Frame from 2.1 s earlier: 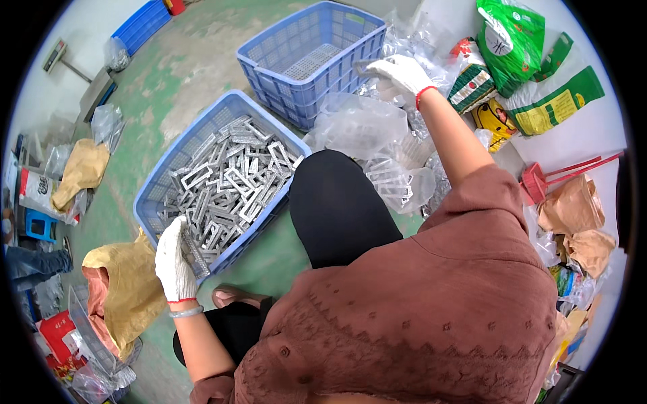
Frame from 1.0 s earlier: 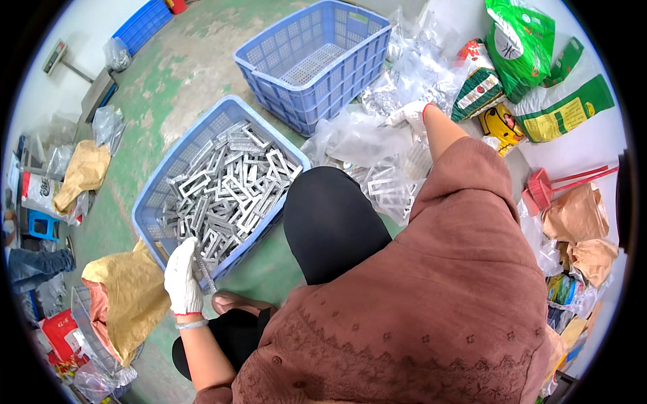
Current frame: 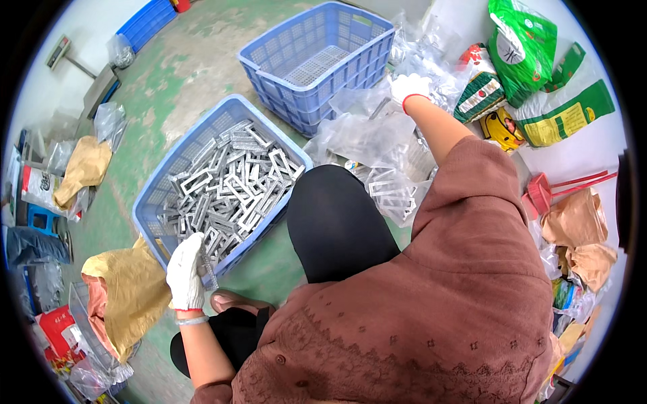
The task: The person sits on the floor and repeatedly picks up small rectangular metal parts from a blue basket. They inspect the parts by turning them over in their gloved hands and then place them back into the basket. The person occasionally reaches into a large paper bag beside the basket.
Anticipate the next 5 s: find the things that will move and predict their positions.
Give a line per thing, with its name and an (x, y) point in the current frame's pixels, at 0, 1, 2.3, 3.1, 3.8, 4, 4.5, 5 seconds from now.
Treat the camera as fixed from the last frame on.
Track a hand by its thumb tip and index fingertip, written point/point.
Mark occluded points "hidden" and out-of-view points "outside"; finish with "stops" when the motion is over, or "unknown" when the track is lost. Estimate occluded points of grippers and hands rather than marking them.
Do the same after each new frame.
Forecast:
yellow woven sack with orange lining: (124, 295) (124, 295) (124, 295) (125, 277) (116, 298) stops
rectangular metal frame: (206, 269) (85, 311) hidden hidden hidden hidden hidden hidden
rectangular metal frame: hidden hidden hidden hidden (184, 194) (164, 213) (170, 219) (158, 225)
rectangular metal frame: hidden hidden hidden hidden (196, 184) (180, 203) (198, 204) (199, 215)
left hand: (194, 244)/(198, 238) (71, 303)/(65, 285) (161, 275)/(143, 266) (85, 254)/(81, 254) (177, 248)/(175, 237) (160, 240)/(176, 214) (155, 245)/(170, 224) (171, 246)/(132, 227)
right hand: (392, 90)/(398, 83) (239, 167)/(241, 156) (265, 212)/(261, 209) (274, 210)/(267, 210) (183, 186)/(178, 186) (173, 202)/(164, 201) (189, 209)/(176, 202) (173, 211)/(169, 209)

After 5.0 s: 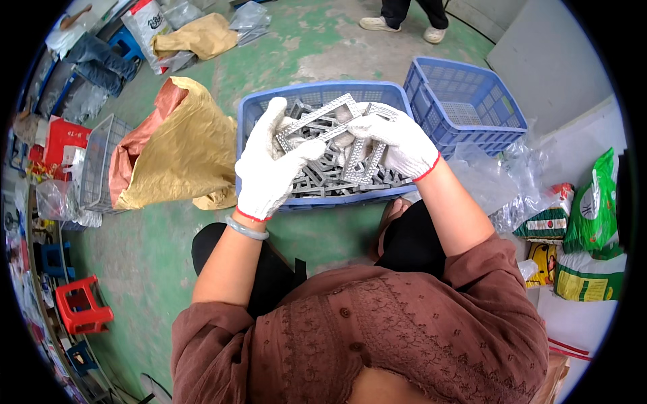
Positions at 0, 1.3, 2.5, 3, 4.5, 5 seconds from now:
rectangular metal frame: (317, 123) (316, 133) (300, 138) (312, 174) (287, 202) (285, 204)
rectangular metal frame: (368, 146) (364, 143) (357, 158) (350, 141) (320, 133) (329, 142)
left hand: (312, 148)/(280, 104) (307, 153)/(281, 117) (283, 145)/(286, 136) (299, 155)/(311, 147) (306, 152)/(301, 129) (321, 167)/(307, 133)
right hand: (354, 125)/(339, 120) (354, 134)/(340, 117) (343, 142)/(330, 135) (365, 98)/(342, 106) (354, 109)/(334, 123) (362, 138)/(344, 101)

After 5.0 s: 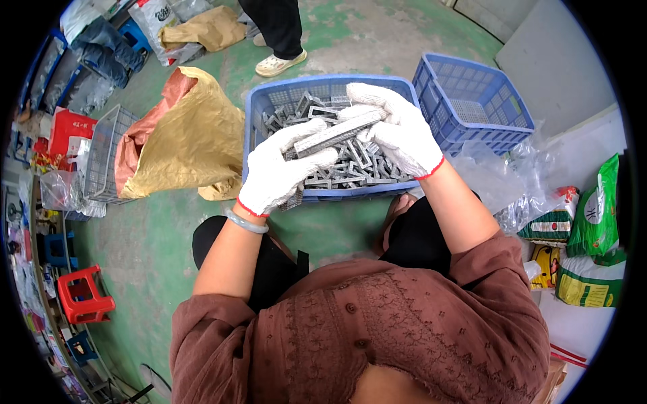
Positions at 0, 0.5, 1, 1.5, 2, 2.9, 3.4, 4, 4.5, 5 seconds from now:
rectangular metal frame: (292, 194) (290, 191) (292, 166) (295, 136) (497, 150) hidden hidden hidden hidden hidden
rectangular metal frame: (339, 132) (212, 83) (161, 121) hidden hidden hidden hidden hidden hidden hidden
left hand: (330, 157)/(317, 123) (293, 138)/(284, 129) (274, 132)/(266, 115) (275, 121)/(285, 108) (315, 155)/(314, 151) (300, 134)/(296, 129) (284, 140)/(280, 131) (294, 146)/(289, 135) (283, 141)/(280, 128) (291, 141)/(287, 129)
right hand: (371, 128)/(354, 92) (235, 61)/(221, 46) (158, 109)/(145, 107) (317, 150)/(307, 145) (497, 151)/(503, 143) (349, 163)/(359, 145) (340, 146)/(348, 136) (324, 172)/(331, 141) (342, 174)/(340, 149) (321, 177)/(335, 152)

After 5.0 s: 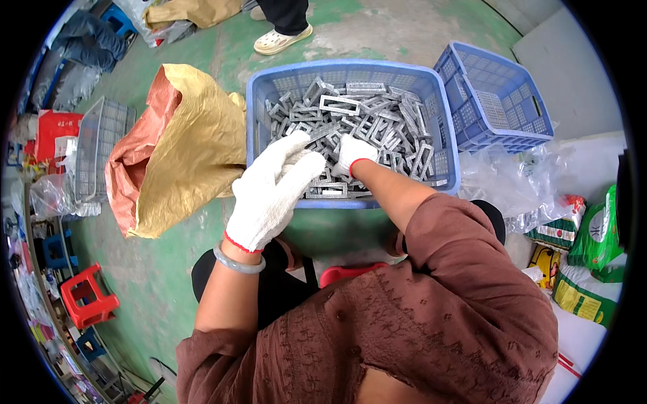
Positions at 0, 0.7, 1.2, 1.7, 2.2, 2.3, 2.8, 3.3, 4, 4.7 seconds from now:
bunch of rectangular metal frames: hidden hidden (347, 156) (355, 167) (381, 173) (390, 152) (421, 146) (404, 164) (440, 146) (445, 142)
rectangular metal frame: hidden hidden hidden (347, 131) (337, 127) (342, 137) (320, 140) (316, 136) (347, 151) (349, 140)
left hand: (315, 164)/(307, 142) (307, 156)/(296, 139) (309, 148)/(292, 133) (339, 133)/(322, 109) (356, 112)/(328, 90) (317, 96)/(341, 90) (283, 95)/(324, 97) (280, 101)/(306, 73) (364, 163)/(366, 118) (359, 158)/(357, 110)
right hand: (334, 175)/(348, 145) (348, 164)/(351, 145) (354, 164)/(342, 162) (365, 145)/(339, 143) (368, 153)/(352, 143) (376, 164)/(359, 154) (419, 132)/(386, 138) (403, 151)/(367, 157) (438, 136)/(401, 125) (444, 139)/(406, 116)

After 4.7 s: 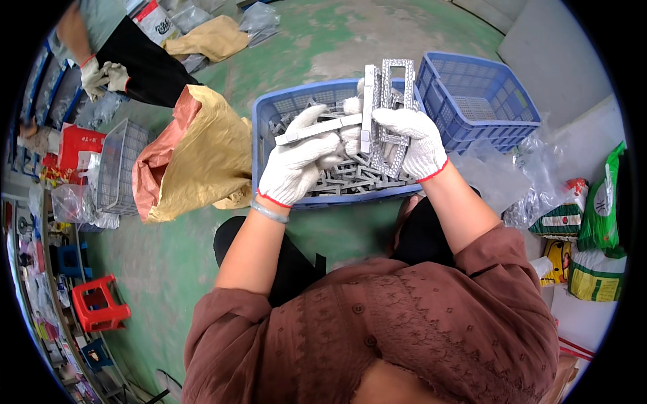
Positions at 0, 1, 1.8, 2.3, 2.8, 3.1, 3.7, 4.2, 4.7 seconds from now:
bunch of rectangular metal frames: (388, 116) (361, 128) (383, 132) (375, 132) (403, 109) (404, 103) (404, 104) (410, 99) (409, 100)
rectangular metal frame: (318, 129) (313, 164) (309, 151) (312, 155) (318, 183) (318, 179) (290, 154) stops
rectangular metal frame: hidden hidden (322, 122) (329, 135) (342, 128) (340, 126) (344, 134) stops
left hand: (325, 139)/(325, 109) (307, 119)/(319, 117) (287, 121)/(300, 111) (304, 130)/(308, 105) (312, 141)/(337, 123) (321, 146)/(324, 126) (330, 158)/(323, 129) (331, 156)/(323, 131) (322, 155)/(318, 130)
right hand: (383, 112)/(356, 104) (358, 154)/(345, 119) (370, 130)/(351, 128) (359, 132)/(357, 120) (383, 117)/(385, 87) (384, 120)/(386, 82) (389, 123)/(385, 81) (388, 131)/(389, 78) (386, 133)/(389, 79)

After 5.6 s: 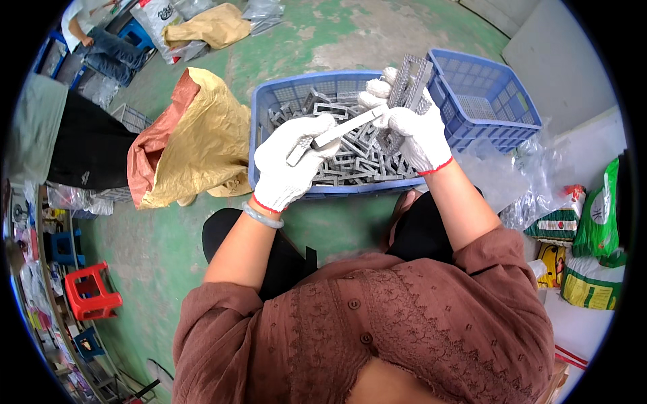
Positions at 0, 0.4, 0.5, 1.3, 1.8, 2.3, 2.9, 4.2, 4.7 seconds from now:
bunch of rectangular metal frames: (406, 99) (408, 95) (408, 93) (323, 213) (326, 210) (327, 211) (344, 157) (346, 195) (349, 190)
rectangular metal frame: (298, 151) (305, 155) (298, 150) (299, 130) (292, 129) (298, 130) (276, 128) hidden hidden
rectangular metal frame: (350, 125) (353, 127) (350, 123) (316, 151) (313, 150) (310, 155) (309, 144) (325, 136) (304, 139)
left hand: (332, 149)/(326, 124) (336, 150)/(328, 125) (332, 147)/(324, 121) (325, 139)/(327, 108) (321, 135)/(321, 108) (325, 137)/(326, 110) (301, 122)/(289, 104) (305, 120)/(289, 98) (285, 132)/(270, 116)
right hand: (393, 110)/(388, 74) (390, 113)/(389, 71) (389, 115)/(388, 72) (336, 207)/(300, 182) (340, 211)/(303, 179) (340, 212)/(304, 181) (317, 191)/(326, 153) (321, 172)/(320, 156) (316, 166)/(309, 162)

